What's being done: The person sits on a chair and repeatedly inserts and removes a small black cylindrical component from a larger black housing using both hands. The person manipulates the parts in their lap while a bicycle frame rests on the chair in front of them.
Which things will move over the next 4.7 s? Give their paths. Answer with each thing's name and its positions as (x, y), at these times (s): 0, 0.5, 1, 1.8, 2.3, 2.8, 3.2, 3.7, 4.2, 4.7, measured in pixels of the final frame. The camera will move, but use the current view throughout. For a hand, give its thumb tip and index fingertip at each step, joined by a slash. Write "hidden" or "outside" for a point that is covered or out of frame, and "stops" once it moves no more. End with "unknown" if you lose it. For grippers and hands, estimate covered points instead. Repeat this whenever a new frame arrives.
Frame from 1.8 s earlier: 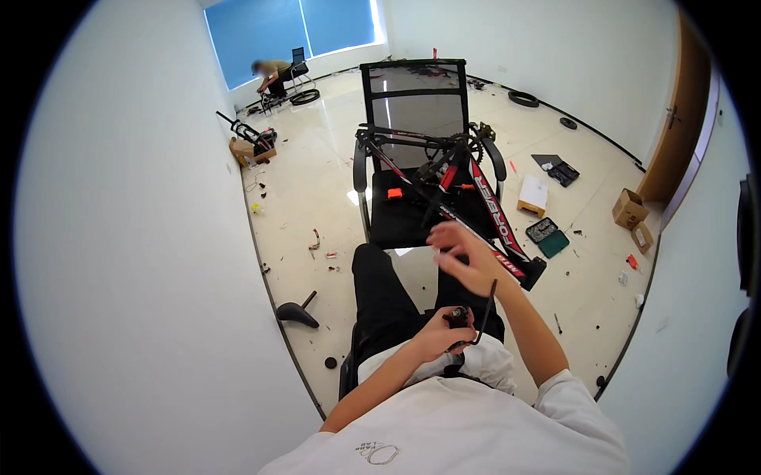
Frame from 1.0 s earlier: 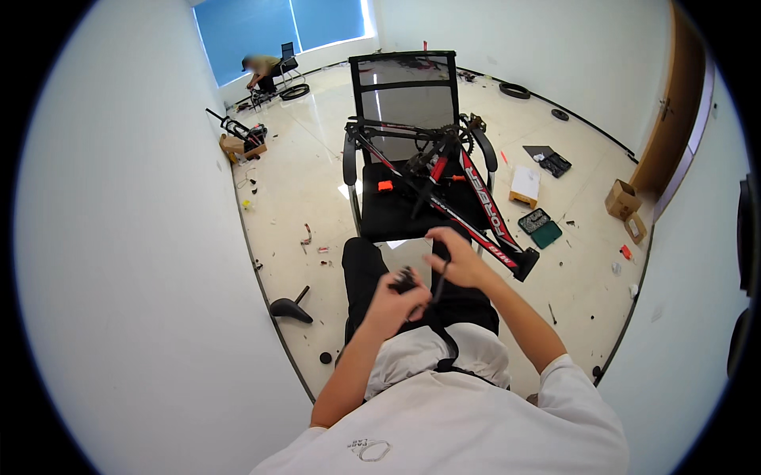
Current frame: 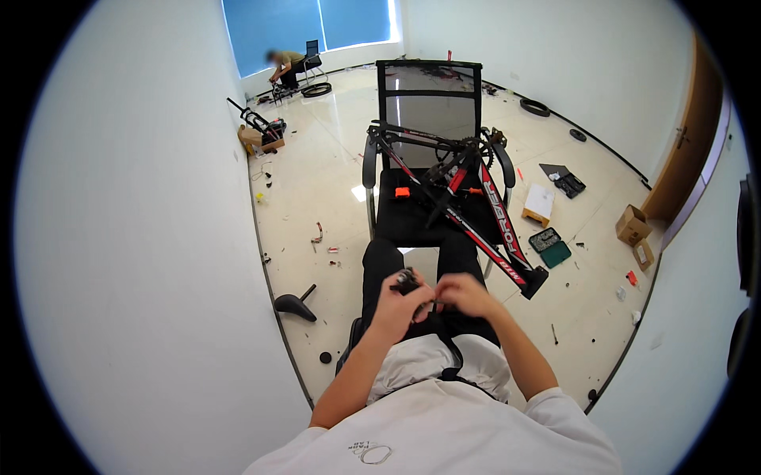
black rear derailleur: (410, 289) (431, 297) (405, 282) (436, 302) (402, 295) (392, 288) (413, 294) (419, 295) (388, 286) (421, 297)
L-shaped hex key: (435, 303) hidden hidden (464, 299) (422, 290) (424, 281) (447, 285) (456, 265) (406, 317) (452, 287)
left hand: (432, 292)/(419, 288) (449, 305)/(442, 300) (419, 288)/(413, 292) (451, 311)/(444, 306) (407, 275)/(414, 287) (402, 275)/(404, 280) (433, 279)/(430, 298) (437, 280)/(438, 293) (407, 275)/(401, 279) (441, 310)/(434, 299)
right hand: (444, 296)/(436, 298) (451, 261)/(440, 256) (426, 329)/(401, 305) (443, 249)/(426, 244) (413, 305)/(424, 271) (414, 290)/(421, 269) (448, 236)/(446, 250) (431, 253)/(459, 273) (389, 367)/(410, 358) (453, 260)/(440, 261)

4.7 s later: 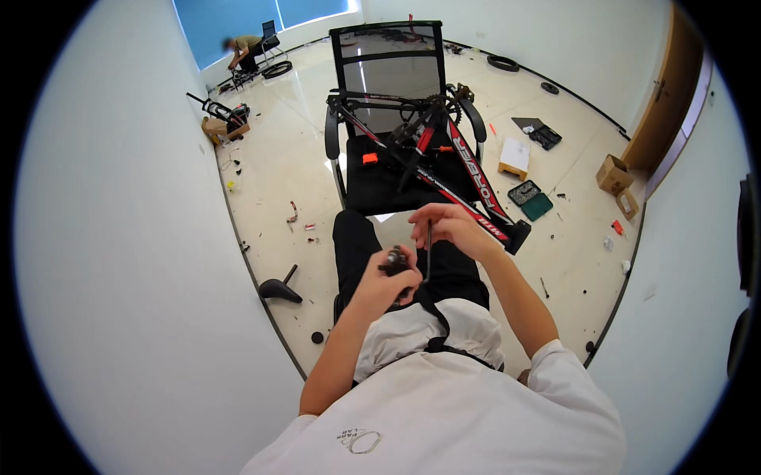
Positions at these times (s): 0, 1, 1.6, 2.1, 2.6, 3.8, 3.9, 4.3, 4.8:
black rear derailleur: (397, 266) (375, 261) (368, 260) (394, 267) (415, 275) (368, 266) (369, 266) (392, 267) (404, 272)
L-shaped hex key: (429, 252) (413, 275) (398, 252) (429, 252) (442, 256) (395, 265) (396, 266) (418, 245) (425, 247)
left hand: (420, 278)/(412, 267) (394, 254)/(385, 251) (382, 250)/(375, 244) (422, 268)/(407, 266) (436, 283)/(425, 277) (381, 259)/(378, 256) (383, 260)/(379, 257) (409, 273)/(398, 270) (423, 264)/(417, 269)
right hand: (427, 223)/(414, 226) (404, 331)/(390, 329) (409, 250)/(402, 247) (402, 218)/(393, 216) (425, 190)/(399, 187) (391, 273)/(408, 265) (392, 274)/(407, 266) (419, 217)/(414, 223) (407, 217)/(435, 237)

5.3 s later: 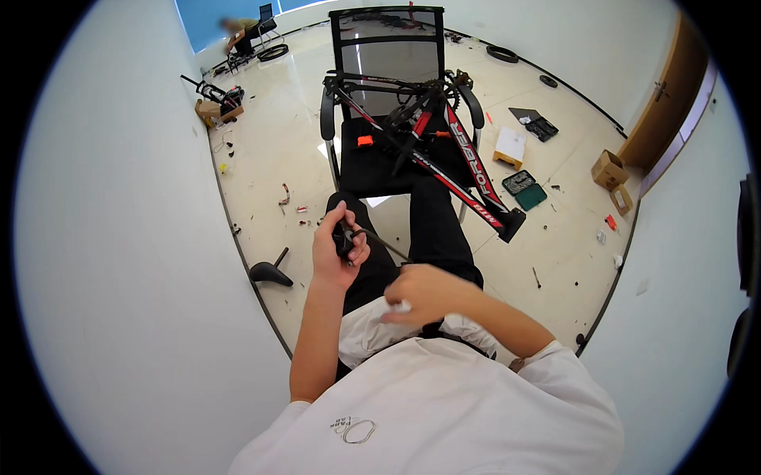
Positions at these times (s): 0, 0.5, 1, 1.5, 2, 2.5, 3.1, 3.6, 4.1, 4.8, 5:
black rear derailleur: (342, 239) (391, 261) (417, 288) (403, 262) (384, 252) (374, 250) (348, 240) (354, 235) (363, 240) (395, 256) (358, 240)
L-shaped hex key: (390, 247) (411, 313) (446, 266) (438, 240) (421, 228) (413, 254) (395, 259) (408, 268) (405, 275) (426, 241) (400, 282)
left hand: (346, 208)/(351, 225) (404, 248)/(404, 247) (426, 270)/(423, 264) (425, 267)/(414, 260) (408, 253)/(396, 255) (393, 241)/(382, 246) (365, 228)/(357, 234) (382, 231)/(372, 236) (385, 236)/(375, 238) (416, 256)/(402, 256) (379, 237)/(369, 241)
right hand: (388, 313)/(397, 299) (391, 297)/(367, 219) (386, 254)/(374, 186) (387, 197)/(389, 154) (391, 214)/(396, 164) (405, 269)/(408, 215) (402, 298)/(399, 294) (423, 272)/(404, 300) (424, 305)/(396, 310) (414, 233)/(393, 217) (424, 336)/(386, 318)

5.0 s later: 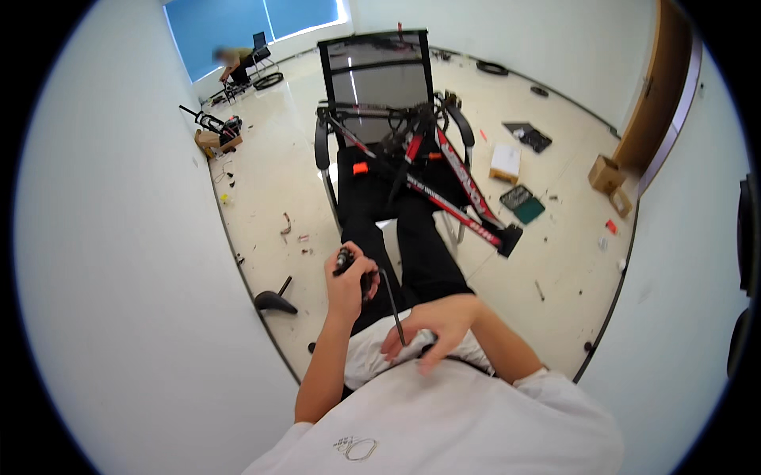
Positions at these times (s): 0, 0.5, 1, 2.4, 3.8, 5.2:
black rear derailleur: (353, 268) (378, 279) (362, 279) (385, 285) (366, 276) (356, 271)
L-shaped hex key: (395, 308) (403, 236) (395, 280) (417, 257) (400, 288) (404, 277)
left hand: (373, 265)/(364, 269) (387, 274)/(389, 283) (372, 276)/(368, 275) (404, 283)/(395, 280) (386, 269)/(380, 274) (371, 265)/(363, 256)
right hand: (421, 358)/(384, 342) (381, 290)/(372, 259) (387, 293)/(408, 269) (401, 233)/(387, 223) (387, 296)/(378, 221) (405, 296)/(399, 264)

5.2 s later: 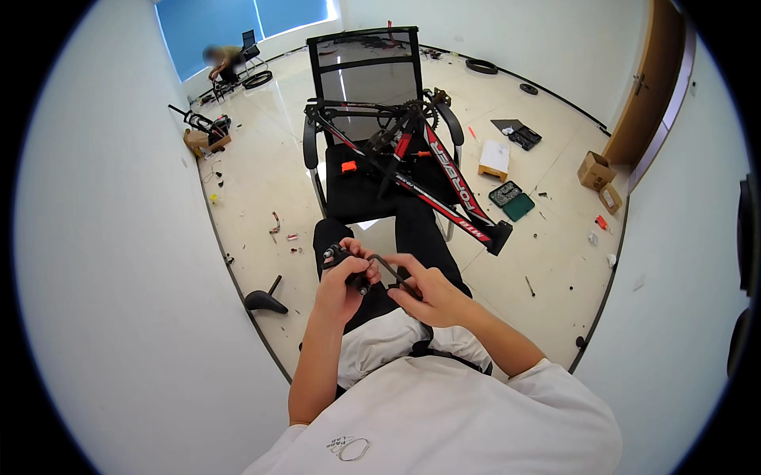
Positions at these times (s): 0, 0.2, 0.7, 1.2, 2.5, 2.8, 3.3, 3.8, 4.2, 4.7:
black rear derailleur: (347, 268) (336, 266) (364, 276) (347, 267) (335, 260) (392, 269) (356, 290) (352, 279) (347, 276) (354, 276)
L-shaped hex key: (395, 274) (379, 270) (397, 264) (384, 261) (379, 285) (414, 269) (386, 284) (384, 271) (378, 256) (389, 245)
left hand: (362, 262)/(353, 254) (348, 255)/(341, 251) (381, 267)/(374, 263) (365, 260)/(357, 256) (353, 248)/(346, 252) (411, 270)/(401, 269) (370, 282)/(366, 280) (357, 265)/(360, 264) (335, 258)/(350, 260) (372, 268)/(361, 268)
right hand: (396, 293)/(390, 262) (392, 299)/(387, 280) (379, 245)/(365, 239) (378, 257)/(371, 259) (382, 304)/(375, 324) (387, 240)/(369, 219) (376, 298)/(367, 249) (384, 269)/(381, 244) (388, 255)/(384, 222) (394, 236)/(384, 233)

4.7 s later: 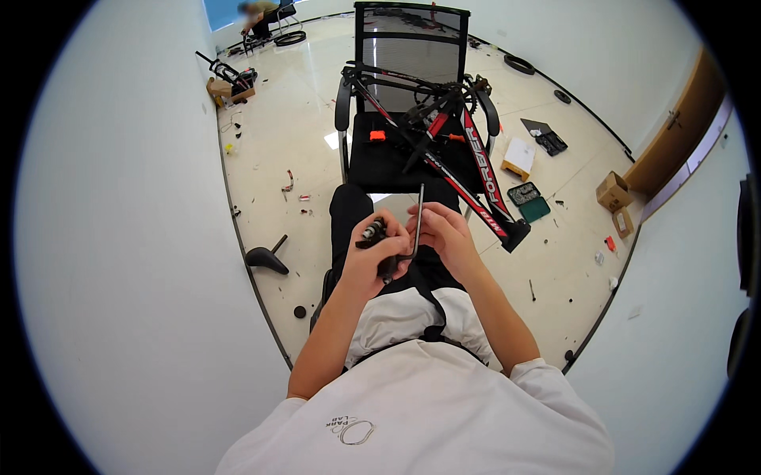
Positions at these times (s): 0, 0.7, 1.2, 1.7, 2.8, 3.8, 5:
black rear derailleur: (380, 247) (382, 241) (387, 245) (377, 238) (372, 248) (401, 249) (424, 272)
L-shaped hex key: (419, 221) (414, 213) (410, 206) (412, 243) (414, 257) hidden (463, 258)
left hand: (402, 242)/(390, 240) (387, 239)/(386, 241) (403, 238)/(397, 239) (390, 226)/(382, 232) (388, 229)/(383, 233) (413, 251)/(411, 255) (444, 261)/(434, 262)
right hand: (426, 213)/(415, 208) (354, 311)/(346, 291) (410, 220)/(376, 186) (411, 268)/(384, 266) (401, 322)/(379, 304) (445, 297)/(398, 298) (448, 217)/(416, 211)

